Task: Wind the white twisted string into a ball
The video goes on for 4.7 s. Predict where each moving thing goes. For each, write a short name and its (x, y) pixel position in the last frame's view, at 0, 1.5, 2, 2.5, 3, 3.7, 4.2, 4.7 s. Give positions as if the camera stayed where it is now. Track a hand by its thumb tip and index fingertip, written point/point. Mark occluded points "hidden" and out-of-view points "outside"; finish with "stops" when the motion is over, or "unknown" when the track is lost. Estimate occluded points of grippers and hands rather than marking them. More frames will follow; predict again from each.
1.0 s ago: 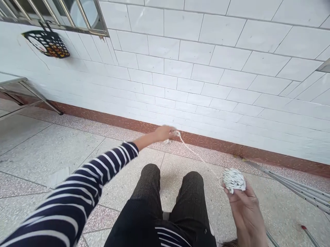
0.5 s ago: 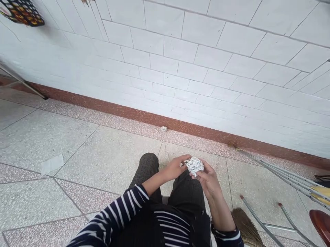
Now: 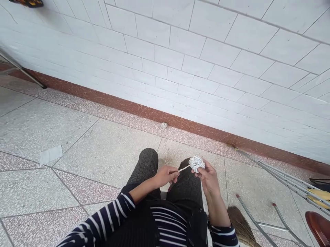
ball of white twisted string: (196, 163) (225, 150) (204, 150) (174, 174) (200, 167) (184, 182) (190, 187) (229, 180)
left hand: (180, 174)/(176, 180) (168, 163)/(170, 163) (184, 172)/(183, 177) (173, 164)/(174, 168) (175, 190)/(171, 197) (176, 185)/(172, 190) (177, 181)/(173, 188) (168, 167)/(169, 168)
right hand: (197, 167)/(198, 159) (222, 155)/(227, 143) (201, 154)/(205, 145) (180, 167)/(179, 163) (197, 170)/(202, 163) (187, 185)/(183, 176) (194, 191)/(193, 174) (233, 186)/(228, 170)

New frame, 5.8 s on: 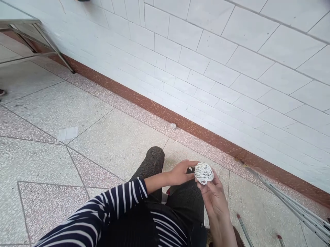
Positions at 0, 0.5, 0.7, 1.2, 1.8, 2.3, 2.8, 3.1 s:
ball of white twisted string: (204, 173) (235, 185) (250, 195) (207, 181) (188, 174) (185, 182) (214, 174) (199, 174)
left hand: (197, 175)/(201, 168) (180, 166)/(183, 169) (175, 161)/(178, 164) (201, 181)/(203, 181) (181, 179)/(176, 183) (182, 173)/(183, 175) (179, 181)/(174, 187) (181, 190)/(179, 192)
right hand: (205, 177)/(207, 167) (238, 189)/(237, 179) (256, 203)/(253, 188) (209, 186)/(210, 172) (190, 180)/(187, 169) (184, 190)/(187, 177) (212, 178)/(218, 171) (197, 179)/(200, 170)

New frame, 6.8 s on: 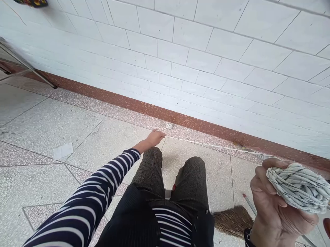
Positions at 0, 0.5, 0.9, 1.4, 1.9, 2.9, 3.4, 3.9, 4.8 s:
ball of white twisted string: (300, 188) (209, 151) (210, 149) (184, 166) (200, 156) (196, 182) (229, 183) (208, 177) (184, 171)
left hand: (163, 137)/(165, 139) (196, 154)/(200, 160) (182, 170)/(176, 178) (183, 156)/(183, 161) (183, 176)/(181, 182) (175, 159)/(175, 160) (171, 151)/(174, 152) (165, 140)/(166, 140) (181, 174)/(178, 179)
right hand: (292, 199)/(290, 170) (210, 156)/(212, 144) (208, 152)/(211, 146) (184, 172)/(186, 162) (197, 160)/(203, 155) (199, 191)/(195, 168) (235, 190)/(227, 166) unknown

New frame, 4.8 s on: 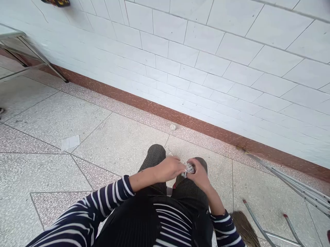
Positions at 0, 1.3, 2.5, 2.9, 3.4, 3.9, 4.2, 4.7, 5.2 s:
ball of white twisted string: (188, 169) (222, 189) (238, 182) (211, 160) (248, 165) (266, 162) (233, 155) (232, 149) (235, 152)
left hand: (185, 171)/(182, 176) (179, 158)/(179, 159) (173, 147)/(175, 147) (196, 165)/(199, 164) (178, 164)/(173, 169) (176, 157)/(174, 162) (180, 154)/(183, 150) (194, 157)/(192, 163) (177, 152)/(181, 151)
right hand: (188, 173)/(189, 164) (224, 197)/(222, 176) (244, 191)/(243, 168) (213, 166)/(217, 152) (253, 174)/(254, 164) (268, 170)/(273, 160) (237, 162)/(238, 150) (233, 156)/(233, 145) (237, 156)/(235, 143)

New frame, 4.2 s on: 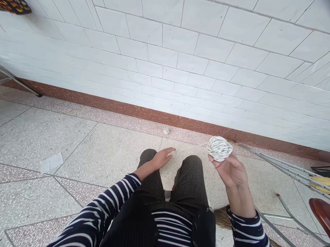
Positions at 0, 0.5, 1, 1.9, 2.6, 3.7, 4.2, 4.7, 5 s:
ball of white twisted string: (220, 148) (218, 142) (221, 145) (197, 148) (194, 163) (276, 159) (273, 153) (271, 147) (240, 142)
left hand: (172, 156)/(176, 151) (186, 156)/(186, 163) (170, 154)/(174, 153) (177, 177)/(174, 184) (178, 168)/(177, 173) (165, 148)/(167, 150) (164, 146)/(166, 145) (160, 149)/(161, 150) (184, 149)/(186, 140)
right hand: (223, 155)/(223, 142) (219, 149)/(219, 139) (222, 149)/(220, 137) (194, 154)/(196, 147) (196, 166)/(195, 152) (278, 166)/(281, 156) unknown

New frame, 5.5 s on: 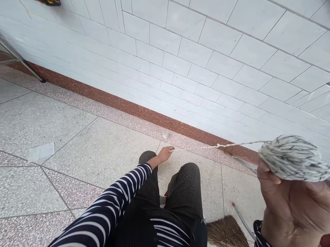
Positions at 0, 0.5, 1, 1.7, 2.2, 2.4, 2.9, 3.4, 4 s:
ball of white twisted string: (294, 158) (308, 153) (273, 148) (210, 146) (225, 149) (241, 148) (201, 153) (222, 148) (196, 164)
left hand: (170, 152)/(174, 151) (156, 143)/(158, 139) (150, 140)/(150, 138) (196, 157)/(194, 164) (178, 164)/(176, 171) (169, 164)/(167, 170) (188, 163)/(188, 169) (171, 168)/(170, 176) (189, 167)/(191, 170)
right hand: (298, 168)/(304, 151) (307, 168)/(319, 151) (267, 152)/(271, 142) (214, 151)/(215, 146) (231, 154)/(231, 146) (243, 154)/(243, 143) (204, 158)/(203, 151) (226, 153)/(226, 146) (198, 168)/(197, 155)

